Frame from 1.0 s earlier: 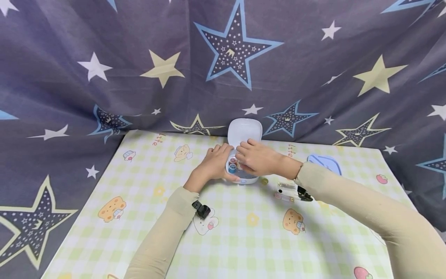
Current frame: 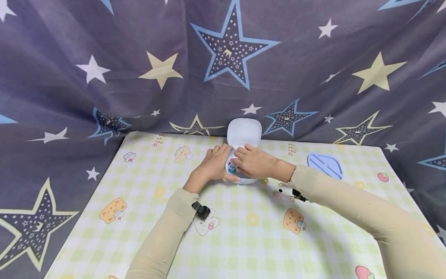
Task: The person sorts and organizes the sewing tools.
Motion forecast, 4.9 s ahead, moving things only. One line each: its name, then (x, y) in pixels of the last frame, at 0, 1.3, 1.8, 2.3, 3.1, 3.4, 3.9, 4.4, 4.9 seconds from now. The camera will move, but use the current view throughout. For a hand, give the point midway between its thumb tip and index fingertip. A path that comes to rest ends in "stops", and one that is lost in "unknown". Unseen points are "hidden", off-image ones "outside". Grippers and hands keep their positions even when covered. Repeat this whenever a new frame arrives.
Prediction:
right hand: (230, 166) (231, 165) (231, 166) (231, 166) (244, 160) (261, 154) (282, 164) (285, 171) (285, 173)

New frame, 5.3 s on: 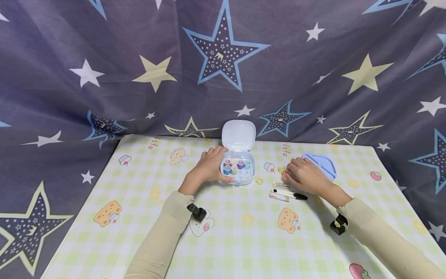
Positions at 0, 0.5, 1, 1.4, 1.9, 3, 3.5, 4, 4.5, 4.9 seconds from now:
pink thread spool: (284, 176) (285, 176) (284, 176) (284, 175) (274, 166) (248, 165) (241, 165) (241, 168) stops
right hand: (280, 173) (280, 173) (281, 173) (281, 171) (272, 162) (244, 163) (238, 162) (236, 165) stops

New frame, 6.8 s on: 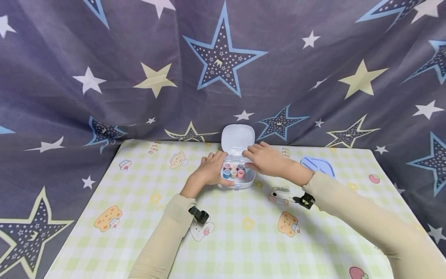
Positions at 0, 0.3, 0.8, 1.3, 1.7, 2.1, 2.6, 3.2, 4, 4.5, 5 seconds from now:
right hand: (240, 161) (255, 150) (269, 161) (277, 164) (276, 169) (275, 171) (275, 170) (277, 169) (276, 171) (274, 168) (272, 166)

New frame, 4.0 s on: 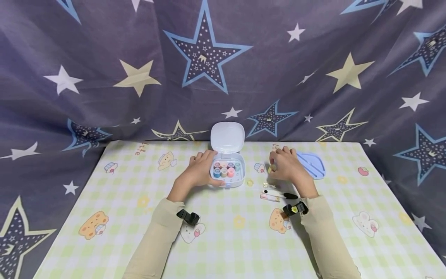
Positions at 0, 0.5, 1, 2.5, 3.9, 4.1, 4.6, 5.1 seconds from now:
yellow thread spool: (271, 170) (270, 169) (268, 165) (244, 165) (237, 172) stops
right hand: (267, 169) (265, 165) (263, 164) (241, 165) (233, 170) stops

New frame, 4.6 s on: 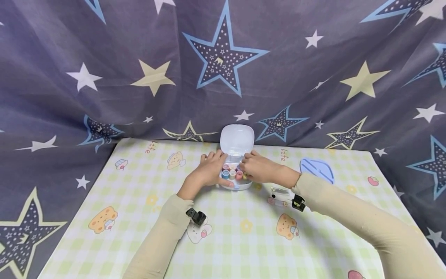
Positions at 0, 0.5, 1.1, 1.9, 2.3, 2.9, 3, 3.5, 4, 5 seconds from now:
right hand: (240, 173) (239, 173) (240, 174) (241, 171) (269, 149) (308, 158) (307, 161) (309, 167) stops

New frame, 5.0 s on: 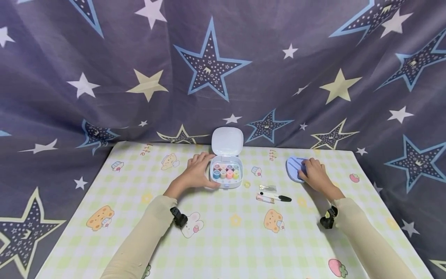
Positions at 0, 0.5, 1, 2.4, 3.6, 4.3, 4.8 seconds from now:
blue plastic divider tray: (298, 169) (280, 154) (248, 155) (223, 169) (223, 169) stops
right hand: (295, 166) (276, 152) (245, 152) (221, 168) (220, 169) (220, 168) (233, 168)

